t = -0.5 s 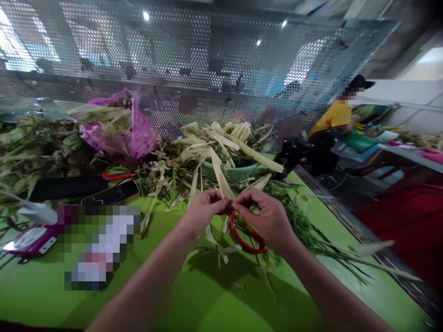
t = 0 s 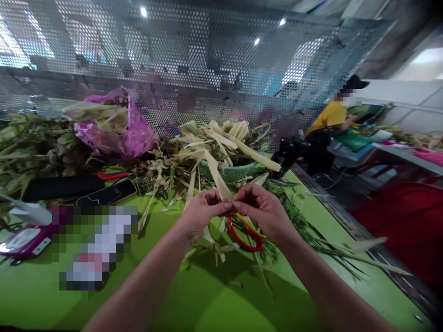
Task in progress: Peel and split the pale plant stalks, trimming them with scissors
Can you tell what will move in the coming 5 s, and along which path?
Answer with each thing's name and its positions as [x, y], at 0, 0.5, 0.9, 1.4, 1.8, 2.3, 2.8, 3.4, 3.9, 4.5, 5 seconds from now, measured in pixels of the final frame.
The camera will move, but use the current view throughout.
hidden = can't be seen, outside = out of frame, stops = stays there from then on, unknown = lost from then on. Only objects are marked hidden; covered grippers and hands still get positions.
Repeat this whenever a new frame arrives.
pale plant stalk strip: [221, 184] [219, 186] [224, 184] [225, 183] [223, 185] [232, 181] [225, 182] [229, 184] [229, 184] [225, 185] [230, 184]

